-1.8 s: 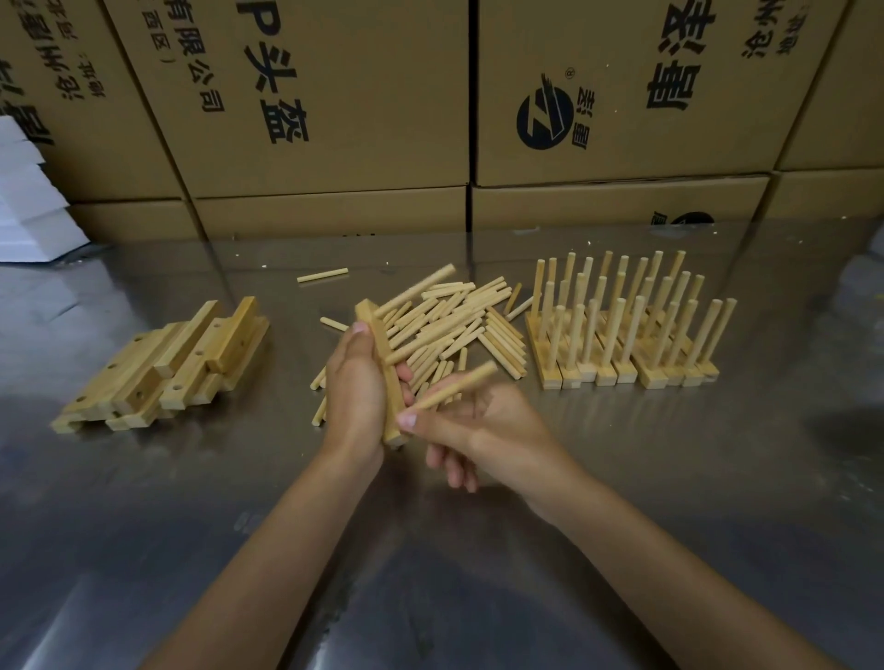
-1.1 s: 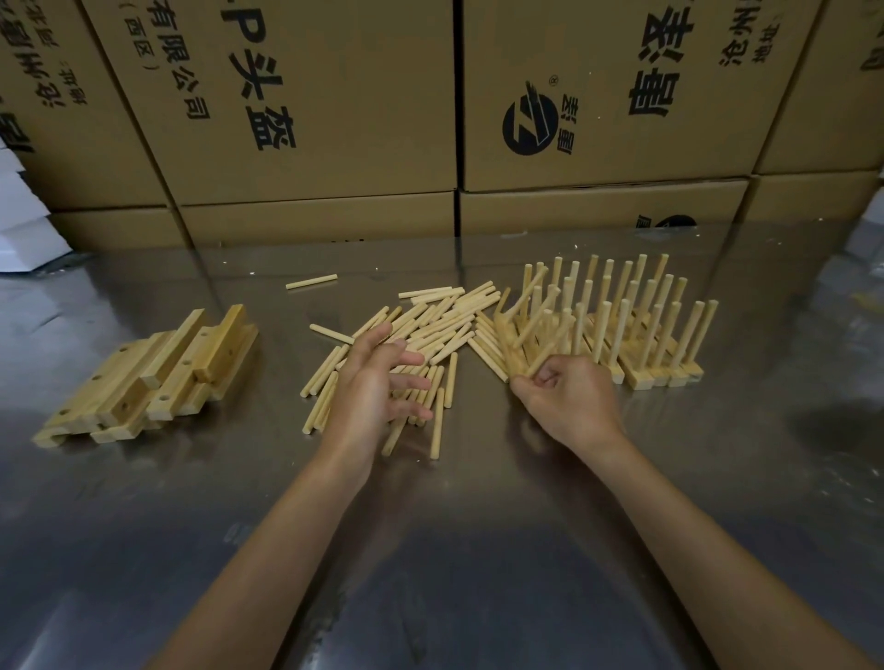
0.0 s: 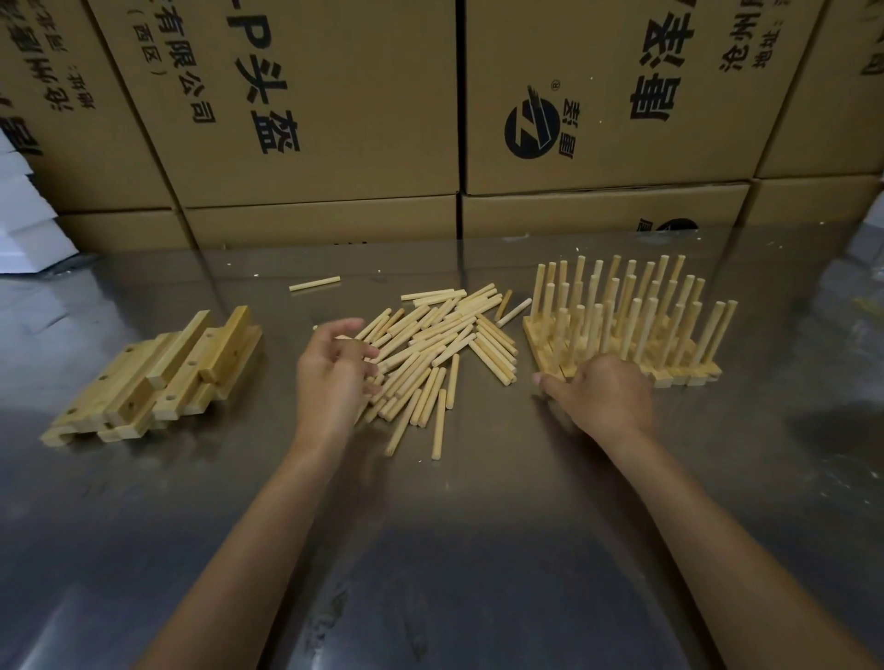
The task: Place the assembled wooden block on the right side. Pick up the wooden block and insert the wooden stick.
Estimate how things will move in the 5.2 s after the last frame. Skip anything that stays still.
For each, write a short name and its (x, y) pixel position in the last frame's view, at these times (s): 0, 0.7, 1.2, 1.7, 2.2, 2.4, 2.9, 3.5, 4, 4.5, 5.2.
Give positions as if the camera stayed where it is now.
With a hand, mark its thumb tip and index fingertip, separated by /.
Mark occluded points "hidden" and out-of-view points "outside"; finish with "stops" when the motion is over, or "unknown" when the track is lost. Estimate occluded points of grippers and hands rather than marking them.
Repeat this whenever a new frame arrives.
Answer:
darker drilled wooden block: (225, 343) (252, 350) (424, 338) (424, 417) (382, 403) (396, 414) (405, 420) (381, 398) (369, 395) (394, 405) (410, 411)
wooden stick: hidden hidden hidden hidden (466, 403) (463, 376) (474, 378) (448, 334) (432, 327) (463, 343) (482, 358)
wooden stick: hidden hidden hidden hidden hidden hidden hidden (483, 380) (486, 386) (444, 397) (455, 403)
left hand: (351, 344)/(364, 322) (237, 378)/(220, 347) (376, 361)/(388, 345) (447, 358)/(459, 384) (402, 351)/(423, 353) (427, 366)/(448, 357) (438, 371)/(457, 355) (400, 345)/(414, 347) (385, 345)/(403, 353) (414, 351)/(431, 352) (427, 352)/(441, 338)
right hand: (538, 371)/(578, 404) (429, 425)/(428, 408) (442, 369)/(448, 354) (431, 380)/(431, 424) (479, 419)/(491, 423) (465, 390)/(469, 390) (475, 375)/(472, 386) (509, 339)/(507, 360) (495, 350)/(499, 355) (442, 401)/(427, 387) (442, 396)/(440, 407)

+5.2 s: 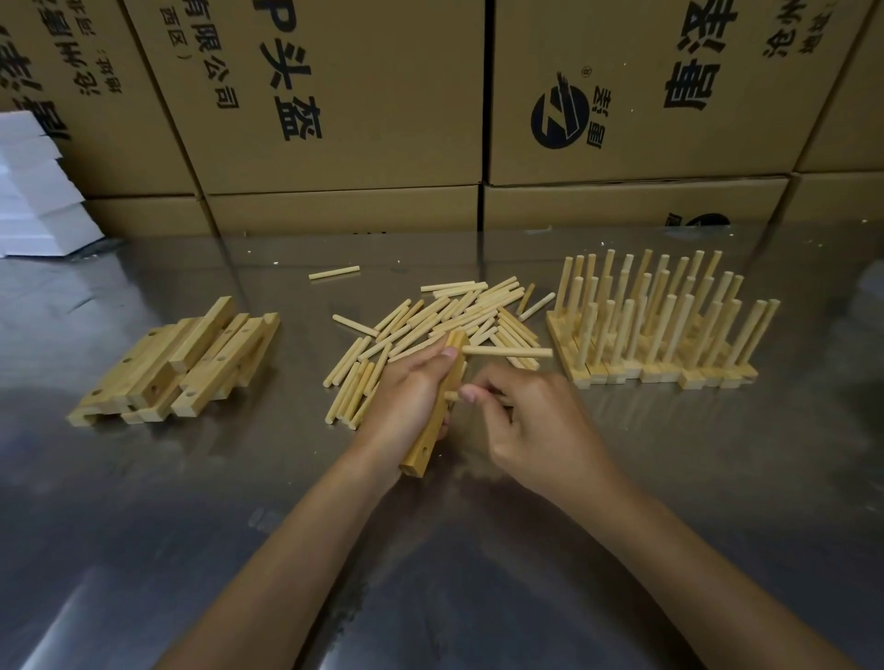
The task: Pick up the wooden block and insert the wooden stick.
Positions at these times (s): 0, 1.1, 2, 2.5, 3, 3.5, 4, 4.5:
darker drilled wooden block: (435, 405) (428, 405) (371, 378) (393, 390) (393, 384) (401, 387) (410, 385) (391, 381)
wooden stick: (507, 352) (474, 350) (413, 303) (444, 309) (445, 313) (461, 318) (463, 309) (420, 296)
wooden stick: (479, 398) (468, 388) (411, 336) (436, 344) (441, 349) (453, 359) (458, 354) (424, 330)
wooden stick: hidden hidden (499, 396) (425, 420) (425, 413) (427, 420) (447, 408) (430, 377)
left hand: (450, 345)/(465, 330) (444, 353)/(465, 357) (377, 337)/(399, 342) (403, 339)/(421, 348) (400, 337)/(423, 344) (408, 340)/(424, 340) (412, 338)/(434, 336) (382, 337)/(410, 339)
right hand: (466, 390)/(463, 402) (493, 339)/(485, 342) (518, 401)/(508, 403) (431, 423)/(412, 422) (437, 408)/(416, 395) (431, 420)/(414, 414) (420, 402)/(435, 413) (397, 439)/(415, 411)

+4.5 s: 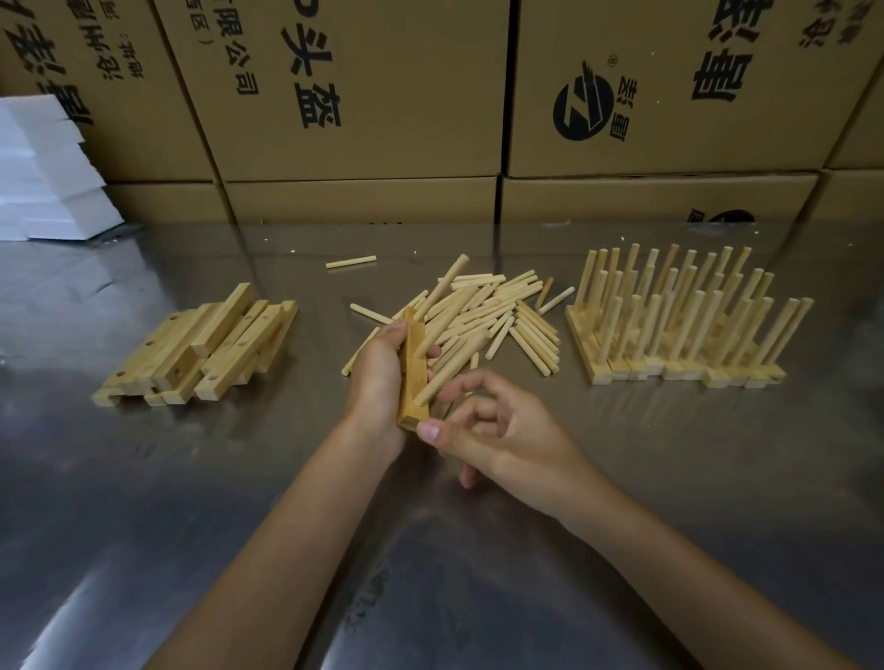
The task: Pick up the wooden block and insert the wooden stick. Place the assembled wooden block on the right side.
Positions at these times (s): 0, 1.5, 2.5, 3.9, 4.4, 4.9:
darker drilled wooden block: (413, 370) (599, 338) (602, 329) stops
pale drilled wooden block: (239, 351) (239, 351) (265, 323) (422, 384) (423, 392) (430, 399)
wooden stick: (442, 286) (577, 277) stops
wooden stick: (445, 321) (580, 304) hidden hidden hidden hidden
wooden stick: (450, 367) (601, 330) stops
left hand: (403, 326)/(430, 329) (456, 356)/(467, 323) (290, 361)/(277, 322) (424, 319)/(456, 320) (441, 330)/(471, 314) (448, 343)/(475, 325)
right hand: (421, 428)/(438, 401) (585, 365)/(609, 382) (535, 375)/(555, 410) (540, 338)/(541, 338) (519, 355)/(512, 351) (526, 357)/(520, 350)

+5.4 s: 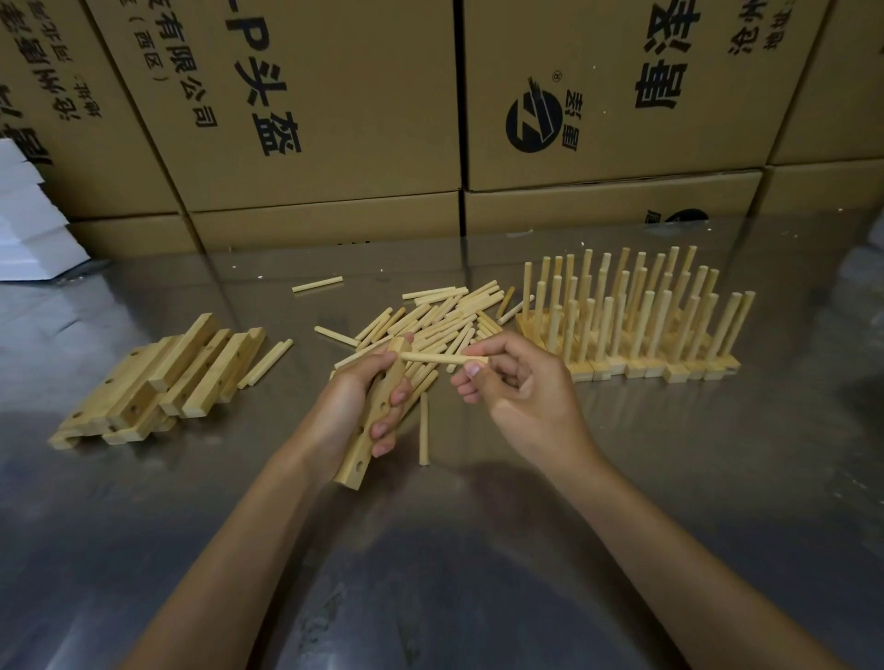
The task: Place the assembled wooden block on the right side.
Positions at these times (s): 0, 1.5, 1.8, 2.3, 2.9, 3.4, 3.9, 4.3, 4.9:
pale drilled wooden block: (374, 414) (341, 395) (341, 396) (346, 400) (372, 404) (381, 413) (384, 399) (360, 395) (353, 391)
wooden stick: (443, 358) (399, 328) (401, 329) (403, 331) (442, 338) (451, 349) (457, 339) (413, 326) (404, 321)
wooden stick: hidden (449, 410) (459, 404) (474, 364) (418, 394) (434, 401) (439, 389) (414, 367) (408, 362)
left hand: (396, 354)/(421, 333) (350, 338)/(370, 329) (353, 338)/(370, 333) (358, 342)/(382, 341) (393, 340)/(418, 331) (395, 349)/(420, 339) (405, 337)/(416, 335) (362, 337)/(367, 322) (354, 333)/(358, 318)
right hand: (470, 365)/(465, 358) (475, 411)/(469, 395) (480, 403)/(473, 380) (475, 369)/(474, 358) (428, 396)/(408, 365) (432, 408)/(425, 408) (432, 390)/(428, 389) (490, 376)/(482, 354) (532, 386)/(515, 371)

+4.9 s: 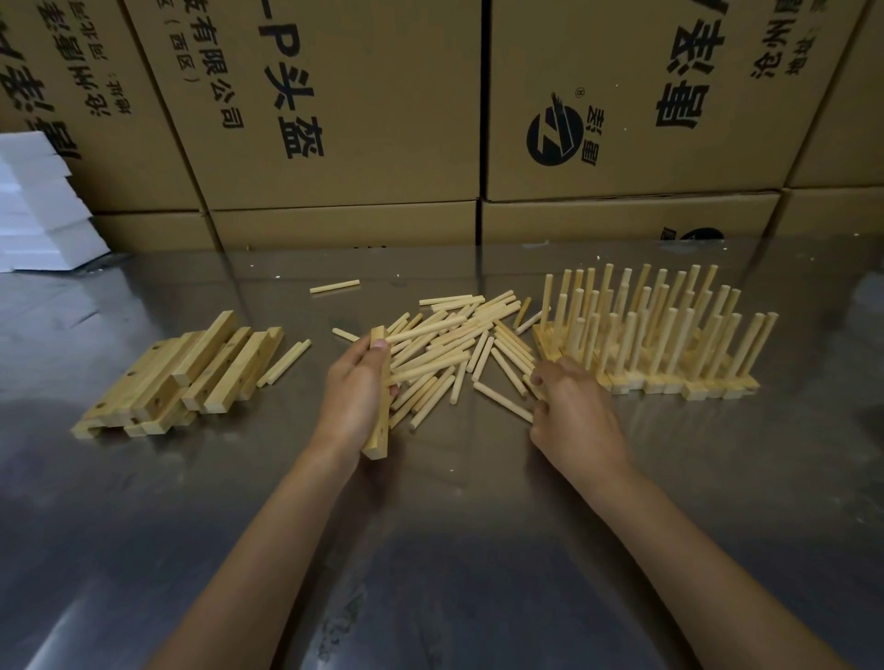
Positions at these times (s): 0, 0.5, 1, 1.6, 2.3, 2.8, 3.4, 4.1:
pale drilled wooden block: (380, 394) (379, 397) (390, 399) (385, 396) (397, 402) (391, 399) (406, 371) (347, 294)
wooden stick: (427, 327) (412, 323) (425, 327) (415, 328) hidden hidden (412, 295) (317, 253)
wooden stick: (430, 367) (413, 352) (435, 361) (426, 359) (434, 361) (431, 362) (443, 331) (348, 257)
wooden stick: (504, 402) (460, 403) (413, 431) (422, 430) (446, 410) (444, 412) (480, 374) (370, 258)
left hand: (378, 337)/(382, 322) (375, 345)/(397, 350) (384, 348)/(410, 344) (374, 347)/(396, 339) (386, 350)/(418, 358) (374, 350)/(406, 341) (381, 339)/(381, 325) (332, 298)/(307, 292)
right hand: (552, 397)/(534, 381) (453, 408)/(438, 399) (450, 432)/(410, 428) (438, 430)/(426, 437) (432, 414)/(437, 409) (434, 413)/(435, 411) (439, 413)/(450, 430) (509, 376)/(498, 369)

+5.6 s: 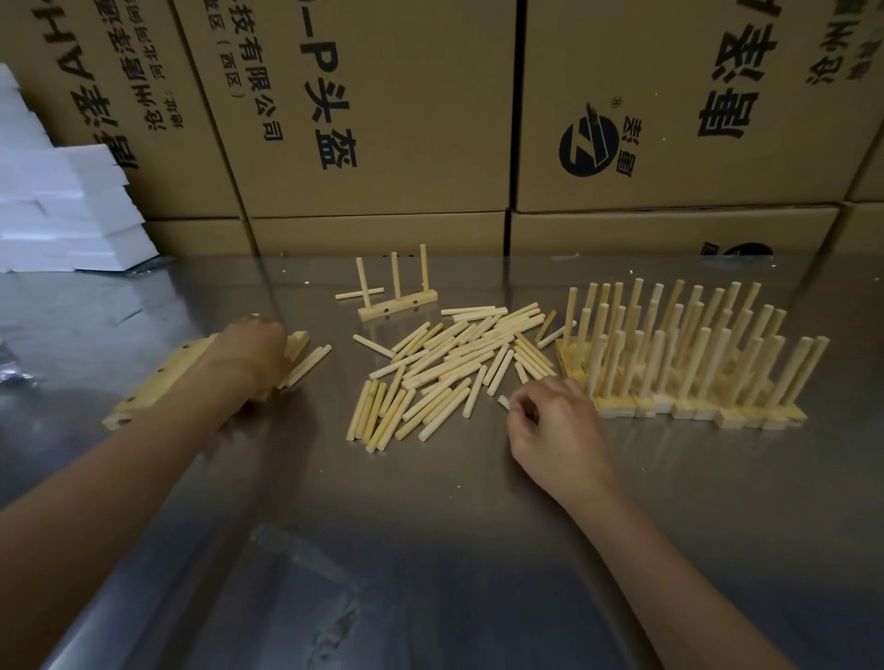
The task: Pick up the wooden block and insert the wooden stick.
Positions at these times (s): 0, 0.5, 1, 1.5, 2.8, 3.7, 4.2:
drilled wooden block: hidden (299, 348) (439, 413) (447, 432) (439, 434) (411, 413) (431, 419)
wooden stick: (506, 403) (503, 404) (508, 387) (512, 401) (505, 391) (472, 346) (501, 349)
wooden stick: hidden hidden hidden hidden hidden (539, 399) (476, 419)
left hand: (278, 352)/(269, 352) (308, 352)/(317, 317) (458, 370)/(468, 362) (467, 373)/(488, 400) (463, 378)/(472, 368) (419, 355)/(433, 354) (447, 361)/(465, 373)
right hand: (517, 404)/(511, 407) (524, 418)/(506, 382) (517, 403)/(501, 383) (506, 402)/(496, 388) (533, 369)/(521, 381) (556, 379)/(562, 384) (464, 420)/(452, 400)

